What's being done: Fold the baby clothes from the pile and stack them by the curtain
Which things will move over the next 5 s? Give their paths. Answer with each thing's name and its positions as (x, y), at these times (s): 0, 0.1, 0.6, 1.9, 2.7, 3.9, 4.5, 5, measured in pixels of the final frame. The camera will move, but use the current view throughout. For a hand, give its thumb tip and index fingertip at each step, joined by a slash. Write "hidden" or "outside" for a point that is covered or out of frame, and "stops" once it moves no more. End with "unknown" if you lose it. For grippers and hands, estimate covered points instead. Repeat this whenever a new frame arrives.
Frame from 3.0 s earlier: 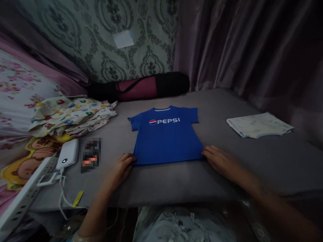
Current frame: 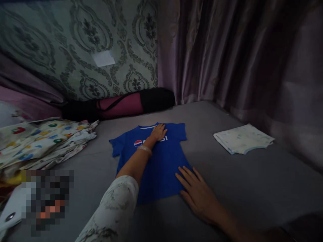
left hand: (167, 130)/(165, 126) (165, 129)/(164, 125) (184, 130)/(180, 130) (162, 126)/(160, 126) (160, 134)/(160, 127) (181, 184)/(181, 169) (183, 192)/(186, 180) (153, 162)/(156, 165)
right hand: (182, 193)/(174, 175) (182, 192)/(174, 175) (183, 190)/(176, 176) (186, 180)/(182, 171) (180, 184)/(173, 179) (158, 135)/(163, 129) (157, 126)/(161, 122) (168, 157)/(168, 146)

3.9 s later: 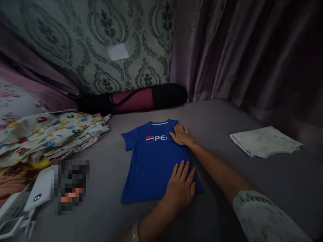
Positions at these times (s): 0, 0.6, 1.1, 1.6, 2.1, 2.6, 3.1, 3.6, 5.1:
left hand: (196, 183)/(195, 168) (199, 192)/(201, 180) (167, 159)/(169, 162) (154, 160)/(156, 163) (157, 166)/(159, 164) (155, 162)/(157, 164) (174, 128)/(167, 125) (169, 129)/(174, 127) (163, 142)/(159, 136)
right hand: (170, 132)/(175, 126) (168, 123)/(172, 119) (180, 154)/(180, 144) (182, 189)/(181, 167) (171, 143)/(171, 136) (168, 133)/(168, 132) (172, 131)/(171, 133) (181, 129)/(177, 129) (165, 127)/(172, 121)

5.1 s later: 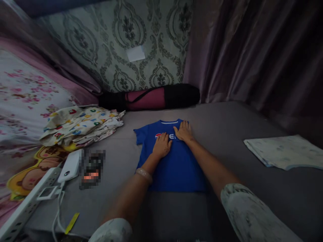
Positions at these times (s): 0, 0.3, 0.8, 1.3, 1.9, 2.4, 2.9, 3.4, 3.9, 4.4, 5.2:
left hand: (172, 141)/(168, 135) (171, 141)/(168, 134) (171, 141)/(168, 134) (170, 145)/(165, 138) (140, 167)/(135, 163) (139, 167)/(138, 169) (138, 171)/(138, 171) (148, 172)/(151, 170) (154, 176)/(156, 170) (151, 173)/(153, 166) (149, 172)/(155, 168)
right hand: (175, 126)/(182, 121) (175, 126)/(182, 122) (175, 124)/(182, 121) (174, 129)/(181, 124) (174, 127)/(181, 123) (142, 131)/(142, 133) unknown

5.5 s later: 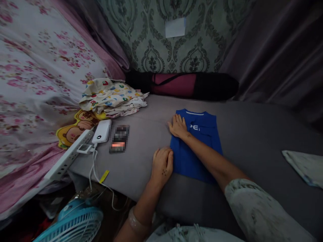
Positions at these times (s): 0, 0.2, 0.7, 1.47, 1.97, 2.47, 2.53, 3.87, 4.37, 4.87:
left hand: (171, 153)/(175, 152) (164, 151)/(168, 149) (162, 151)/(165, 150) (161, 138)/(163, 136) (175, 122)/(180, 118) (176, 121)/(180, 116) (175, 120)/(179, 115) (169, 125)/(167, 121) stops
right hand: (168, 123)/(174, 117) (166, 129)/(172, 122) (164, 141)/(168, 132) (175, 133)/(170, 134) (192, 119)/(193, 118) (185, 121)/(180, 117) (184, 122)/(178, 119) (177, 114)/(182, 110) (176, 112)/(182, 109) (190, 110)/(194, 108)

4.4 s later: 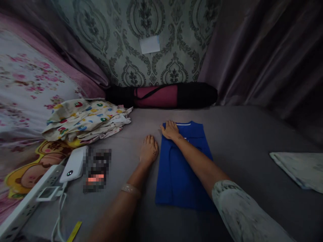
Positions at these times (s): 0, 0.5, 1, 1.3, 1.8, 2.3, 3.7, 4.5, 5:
blue Pepsi baby T-shirt: (185, 161) (185, 161) (185, 161) (185, 161) (185, 161) (189, 162) (187, 154) (186, 151) (185, 149)
left hand: (156, 142)/(154, 136) (156, 142)/(154, 137) (156, 142)/(154, 137) (156, 142)/(153, 137) (157, 143)/(155, 138) (173, 192)/(171, 177) (162, 173)/(165, 174) (165, 160)/(163, 151) (174, 168)/(171, 155)
right hand: (161, 125)/(168, 120) (175, 122)/(180, 118) (180, 127)/(184, 122) (160, 137)/(165, 129) (183, 135)/(189, 127) (213, 171)/(208, 170) (222, 182)/(211, 179) (213, 168)/(208, 155) (201, 180)/(191, 164)

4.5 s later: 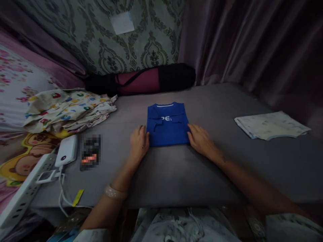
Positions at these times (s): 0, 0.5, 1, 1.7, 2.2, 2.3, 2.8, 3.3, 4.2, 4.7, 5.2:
left hand: (150, 133)/(148, 127) (159, 141)/(156, 131) (152, 137)/(151, 129) (135, 132)/(137, 129) (132, 131)/(134, 129) (130, 131)/(132, 128) (147, 135)/(148, 129) (154, 140)/(155, 131) (161, 145)/(157, 133) (161, 144)/(163, 142) (148, 143)/(157, 137)
right hand: (188, 133)/(186, 126) (179, 144)/(172, 134) (171, 142)/(165, 131) (151, 144)/(148, 134) (139, 140)/(138, 131) (139, 139)/(138, 130) (156, 132)/(158, 121) (165, 130)/(167, 119) (175, 126)/(177, 119) (171, 148)/(168, 138) (189, 138)/(178, 133)

